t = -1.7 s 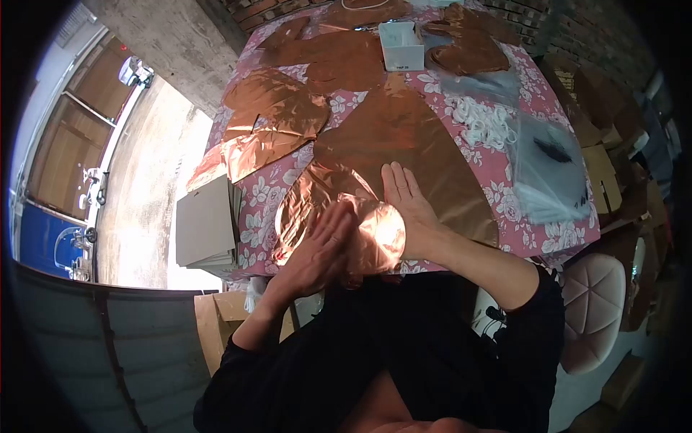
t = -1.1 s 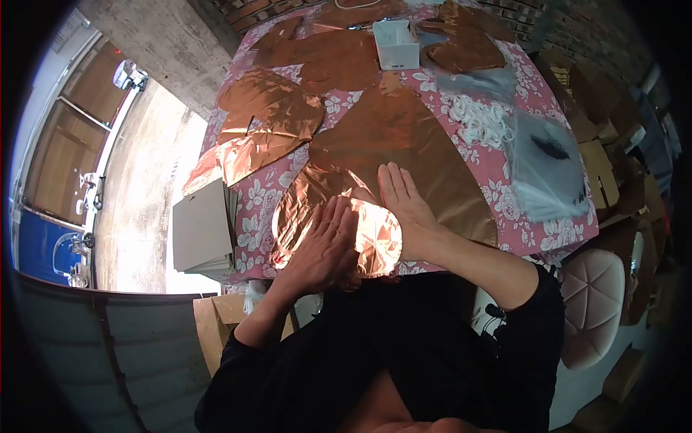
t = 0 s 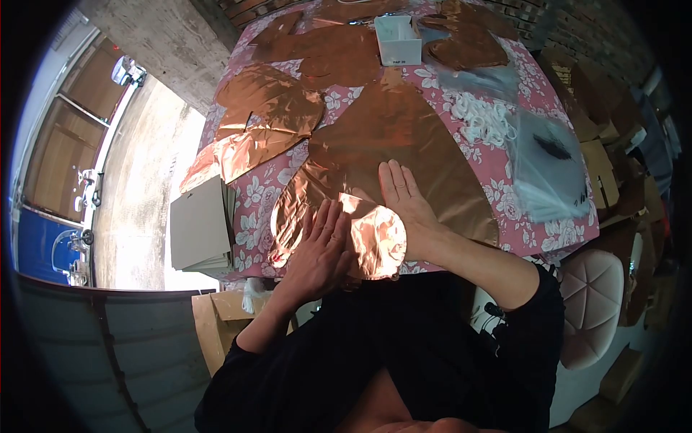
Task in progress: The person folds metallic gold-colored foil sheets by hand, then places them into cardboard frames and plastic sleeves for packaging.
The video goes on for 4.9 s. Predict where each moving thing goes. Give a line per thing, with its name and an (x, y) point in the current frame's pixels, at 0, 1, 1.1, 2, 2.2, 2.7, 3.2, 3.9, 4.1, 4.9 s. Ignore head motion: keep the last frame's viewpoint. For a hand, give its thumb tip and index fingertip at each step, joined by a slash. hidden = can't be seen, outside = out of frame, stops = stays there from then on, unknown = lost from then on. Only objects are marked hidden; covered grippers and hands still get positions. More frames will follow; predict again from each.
left hand: (350, 254)/(344, 214) (364, 249)/(350, 206) (368, 252)/(351, 206) (363, 256)/(352, 207) (365, 256)/(352, 207) (367, 258)/(353, 209) (365, 259)/(353, 213) (321, 218)/(313, 192) (289, 194)/(279, 189) (298, 175)/(292, 178)
right hand: (368, 233)/(356, 184) (373, 240)/(362, 184) (380, 244)/(370, 187) (471, 266)/(460, 240) (471, 267)/(461, 243) (472, 268)/(462, 244) (376, 244)/(377, 195) (367, 234)/(368, 188) stops

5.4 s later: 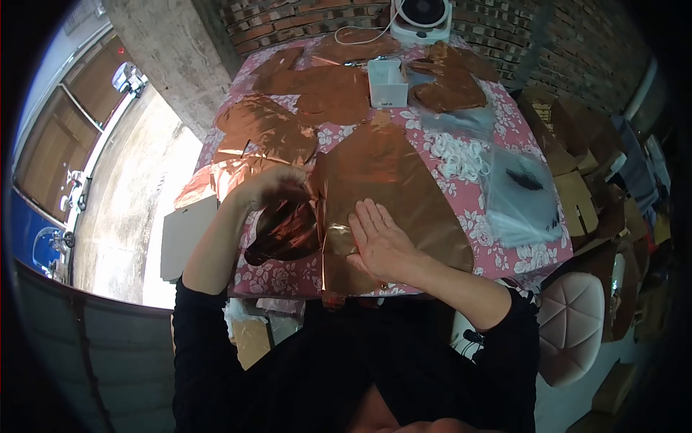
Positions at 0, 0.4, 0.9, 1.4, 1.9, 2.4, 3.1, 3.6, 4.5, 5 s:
copper-gold foil sheet: (368, 206) (371, 197) (386, 203) (390, 204) (391, 204) (388, 203) (391, 208) (391, 215) (383, 215) (367, 212)
left hand: (307, 195)/(306, 196) (332, 199)/(319, 195) (336, 168)/(340, 167) (333, 180)/(348, 160) (351, 188)/(355, 164) (360, 198)/(359, 165) (362, 224)/(358, 162) (361, 227)/(356, 163) (363, 228)/(355, 163) (354, 207)/(355, 164)
right hand: (350, 257)/(356, 215) (351, 255)/(356, 216) (351, 252)/(354, 216) (353, 251)/(345, 224) (367, 234)/(349, 214) (365, 254)/(355, 218) (329, 285)/(318, 245) (385, 308)/(384, 305) (452, 268)/(451, 277) (355, 268)/(361, 268)

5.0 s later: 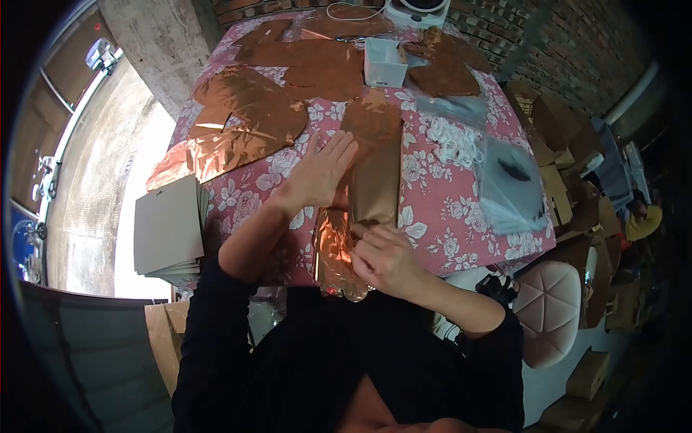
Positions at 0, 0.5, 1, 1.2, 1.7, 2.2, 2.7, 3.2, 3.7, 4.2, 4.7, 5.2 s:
copper-gold foil sheet: (368, 195) (366, 196) (362, 194) (361, 193) (360, 195) (357, 198) (361, 194) (364, 189) (364, 189) (365, 198) (367, 191) (390, 206)
left hand: (348, 188)/(351, 143) (339, 174)/(352, 141) (338, 176)/(351, 141) (336, 181)/(352, 141) (335, 175)/(353, 140) (339, 177)/(352, 140) (338, 195)/(353, 172) (337, 236)/(347, 205) (335, 234)/(348, 203) (337, 233)/(347, 205) (327, 230)/(346, 205) (358, 265)/(367, 237)
right hand: (357, 255)/(365, 255) (423, 182)/(428, 163) (386, 172)/(391, 139) (386, 171)/(394, 135) (375, 232)/(380, 180) (374, 237)/(377, 185) unknown

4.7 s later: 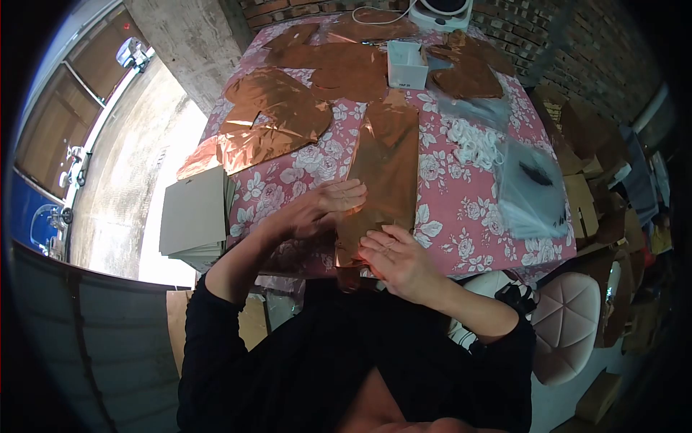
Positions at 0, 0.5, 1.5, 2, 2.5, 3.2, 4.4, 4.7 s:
copper-gold foil sheet: (382, 186) (403, 201) (392, 214) (392, 171) (393, 173) (393, 213) (387, 169) (389, 163)
left hand: (342, 222)/(362, 200) (371, 258)/(381, 232) (365, 264)/(369, 243) (361, 196)/(357, 208) (367, 180)/(356, 194) (360, 257)/(367, 235) (359, 174)/(354, 188) (358, 169)/(353, 180)
right hand: (375, 265)/(365, 251) (418, 282)/(407, 272) (425, 246)/(417, 233) (423, 211)/(422, 219) (421, 197)/(426, 204) (428, 234)/(425, 228) (419, 190)/(425, 196) (421, 191)/(429, 196)

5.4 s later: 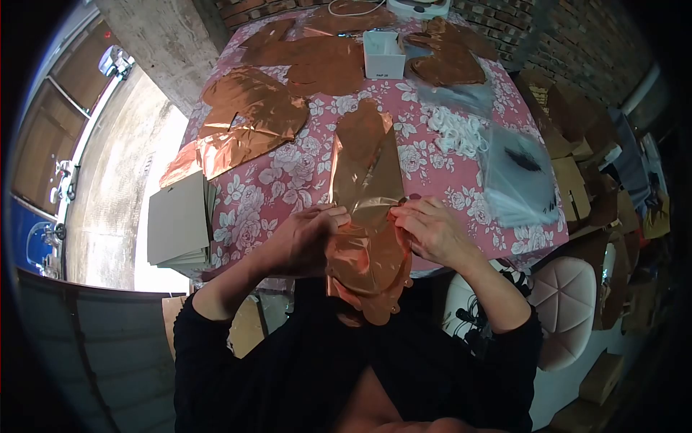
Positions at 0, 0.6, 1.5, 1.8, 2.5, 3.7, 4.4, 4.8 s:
copper-gold foil sheet: (368, 208) (365, 162) (368, 160) (372, 159) (378, 192) (396, 274) (389, 281) (382, 286)
left hand: (340, 257)/(341, 226) (337, 172)/(331, 187) (348, 172)/(337, 150) (374, 189)/(365, 146) (372, 230)/(369, 185) (359, 291)/(350, 291) (341, 283)/(344, 281) (347, 289)/(350, 305)
right hand: (408, 235)/(400, 221) (400, 188)/(404, 185) (399, 186)/(407, 167) (398, 186)/(407, 165) (420, 273)/(416, 292) (420, 292)/(409, 295) (412, 295)/(405, 298) (409, 301)/(400, 302)

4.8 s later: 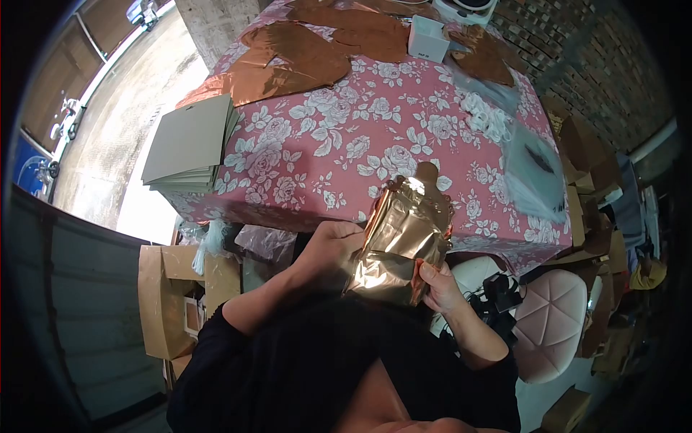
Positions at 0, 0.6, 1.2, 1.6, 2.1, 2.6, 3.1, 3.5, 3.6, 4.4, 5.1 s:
copper-gold foil sheet: (402, 240) (399, 241) (398, 236) (392, 236) (392, 237) (390, 239) (391, 242) (391, 242) (391, 242) (403, 256) (408, 222)
left hand: (367, 235)/(368, 254) (357, 234)/(357, 244) (358, 240)/(353, 228) (360, 234)/(363, 236) (360, 232)/(362, 237) (360, 235)/(359, 245) (356, 229)/(361, 235) (357, 231)/(358, 238) (359, 231)/(361, 238) (375, 220)/(391, 221) (374, 201)/(374, 185)
right hand: (425, 264)/(415, 265) (421, 264)/(409, 269) (415, 261)/(403, 263) (411, 258)/(397, 264) (437, 229)/(417, 237) (412, 249)/(404, 252) (414, 249)/(407, 252) (413, 252)/(406, 257) (413, 252)/(406, 257) (439, 256)/(425, 244) (462, 225)/(452, 233)

